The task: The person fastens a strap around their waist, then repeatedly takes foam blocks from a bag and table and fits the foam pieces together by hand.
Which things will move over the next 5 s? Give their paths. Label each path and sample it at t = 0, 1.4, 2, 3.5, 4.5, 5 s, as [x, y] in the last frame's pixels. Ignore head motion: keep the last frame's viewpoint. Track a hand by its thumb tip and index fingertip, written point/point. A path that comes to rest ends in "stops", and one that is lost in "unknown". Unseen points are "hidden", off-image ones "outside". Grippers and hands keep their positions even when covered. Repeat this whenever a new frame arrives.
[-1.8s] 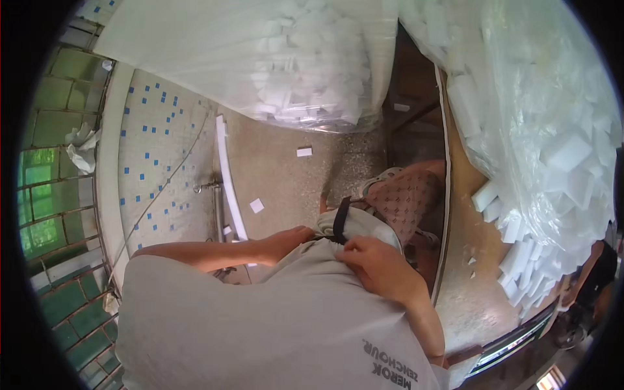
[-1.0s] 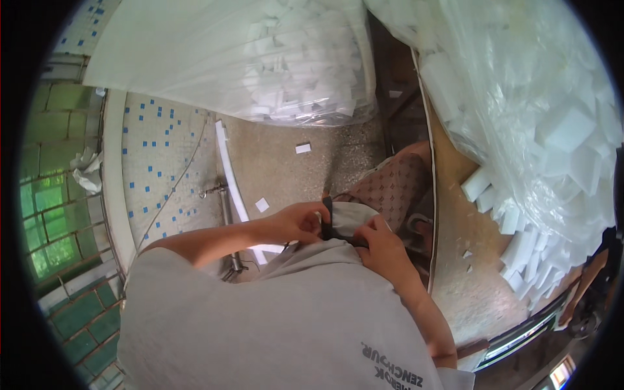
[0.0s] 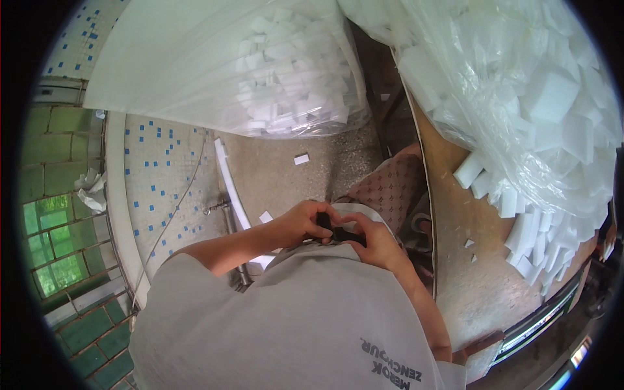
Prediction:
left hand: [330, 236]/[338, 224] [377, 265]/[389, 256] [374, 262]/[382, 250] [370, 259]/[373, 251] [322, 232]/[330, 229] [457, 275]/[475, 260]
right hand: [346, 243]/[343, 221] [387, 272]/[392, 261] [387, 274]/[392, 262] [331, 327]/[337, 324] [425, 297]/[429, 286] [527, 241]/[537, 238]

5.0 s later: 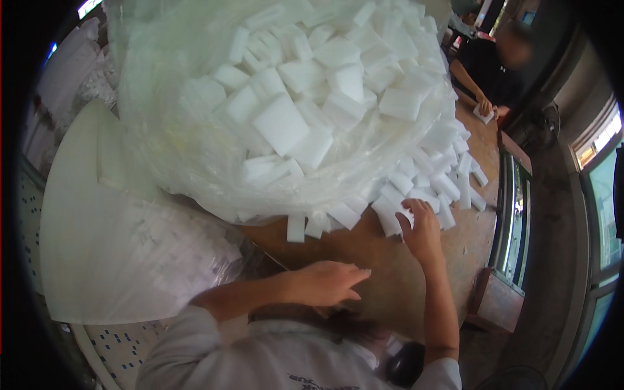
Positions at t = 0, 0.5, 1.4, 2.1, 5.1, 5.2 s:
slotted white foam block: hidden hidden [384, 145] [363, 235] [394, 261] [394, 261]
small white foam strip: hidden hidden [289, 237] [326, 232] [332, 251] [332, 251]
left hand: [357, 299]/[364, 275] [352, 263]/[354, 233] [301, 245]/[302, 240] [332, 250]/[326, 221] unknown
right hand: [400, 216]/[405, 204] [402, 216]/[408, 197] [403, 155]/[409, 140] [374, 239]/[375, 214] unknown

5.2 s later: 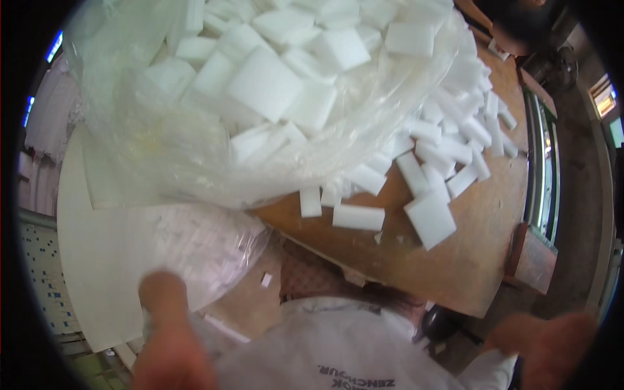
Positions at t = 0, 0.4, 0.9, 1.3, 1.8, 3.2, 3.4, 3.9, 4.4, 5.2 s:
slotted white foam block: [430, 219] [430, 219] [430, 219] [430, 219] [430, 219] [431, 218] [434, 235] [410, 270] [398, 258] [452, 259]
right hand: [525, 389]/[551, 372] [440, 307]/[433, 304] [441, 293]/[436, 289] [436, 286]/[431, 283] [431, 295]/[426, 291] [418, 237]/[458, 203] [423, 274]/[454, 221] [438, 255]/[432, 253] [456, 250]/[440, 252] [451, 272]/[454, 256]

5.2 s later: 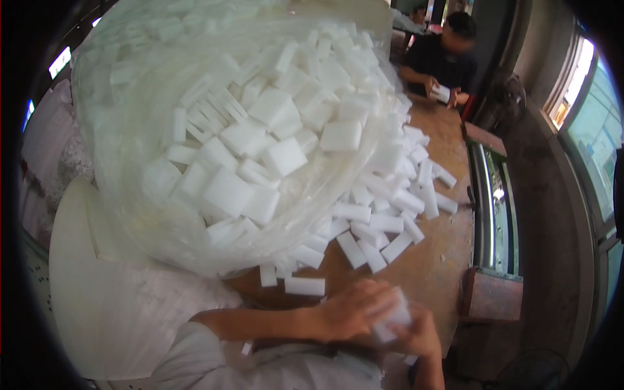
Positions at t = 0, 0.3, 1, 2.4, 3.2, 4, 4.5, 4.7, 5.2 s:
slotted white foam block: [391, 315] [408, 304] [493, 224] [382, 252] [372, 269] [378, 280] [237, 296] hidden hidden
small white foam strip: [305, 287] [311, 283] [331, 299] [308, 256] [326, 262] [330, 282] [189, 299] hidden hidden
slotted white foam block: hidden hidden hidden hidden hidden hidden hidden [410, 152] [389, 201]
left hand: [372, 323]/[395, 301] [317, 298]/[311, 274] [334, 315]/[333, 290] [319, 243]/[319, 248] [330, 265]/[333, 244] [337, 300]/[328, 255] [200, 309]/[192, 270] [62, 270]/[68, 242] [298, 288]/[289, 255]
right hand: [393, 326]/[395, 312] [403, 319]/[414, 311] [496, 235]/[501, 229] [386, 254]/[381, 245] [365, 282]/[368, 266] [373, 297]/[371, 283] [351, 288]/[341, 255] [410, 160]/[428, 140] [403, 208]/[413, 190]

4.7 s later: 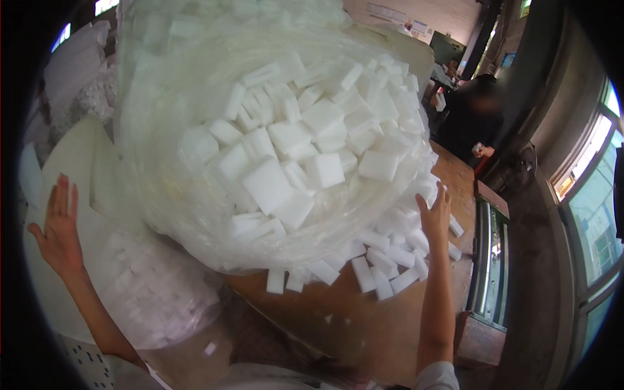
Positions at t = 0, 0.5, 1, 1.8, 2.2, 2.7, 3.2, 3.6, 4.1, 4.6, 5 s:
slotted white foam block: [423, 191] [405, 231] [356, 340] [469, 288] [467, 271] [487, 290] [383, 284] [377, 286] [360, 299] [52, 224] hidden
small white foam strip: hidden hidden hidden [359, 240] [341, 318] [349, 310] [346, 274] [351, 280] [334, 295] [43, 243] hidden
left hand: [37, 213]/[52, 184] [308, 300]/[304, 266] [353, 357]/[362, 317] [350, 246]/[359, 233] [334, 328]/[343, 307] [349, 323]/[348, 299] [353, 277]/[350, 263] [362, 283]/[356, 263] [340, 310]/[339, 281] [58, 283]/[67, 254] [190, 277]/[197, 244]
right hand: [422, 198]/[442, 183] [418, 239]/[427, 224] [357, 360]/[359, 343] [465, 305]/[470, 300] [466, 281]/[471, 272] [483, 303]/[490, 296] [400, 282]/[387, 279] [386, 289]/[377, 284] [360, 314]/[361, 301] [318, 346]/[312, 325] [321, 342]/[316, 328]

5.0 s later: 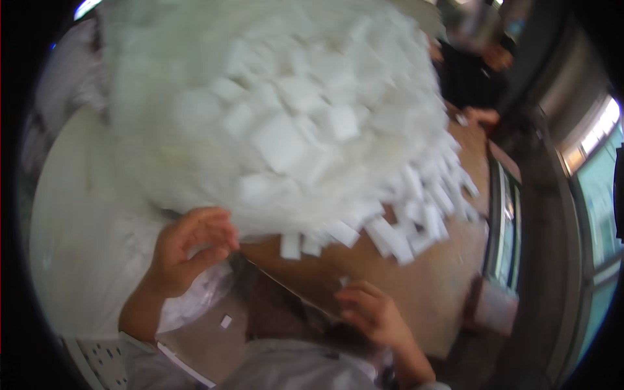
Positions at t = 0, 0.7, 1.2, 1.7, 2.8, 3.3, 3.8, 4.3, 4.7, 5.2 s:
slotted white foam block: hidden hidden hidden [408, 315] [495, 243] [497, 275] [407, 251] [409, 255] [404, 268] [388, 266]
small white foam strip: hidden hidden hidden hidden [376, 281] [396, 272] [374, 240] [378, 250] [370, 263] [358, 266]
left hand: [213, 245]/[220, 209] [271, 147]/[291, 107] [285, 139]/[313, 91] [393, 323]/[405, 283] [371, 292]/[377, 270] [396, 283]/[397, 259] [380, 249]/[371, 230] [388, 256]/[382, 233] [380, 268]/[385, 240] [371, 284]/[361, 244]
right hand: [350, 311]/[346, 297] [385, 211]/[385, 203] [355, 136]/[363, 125] [406, 337]/[412, 309] [495, 253]/[499, 247] [503, 278]/[501, 273] [422, 250]/[411, 245] [415, 266]/[410, 255] [400, 284]/[397, 270] [394, 276]/[388, 265]

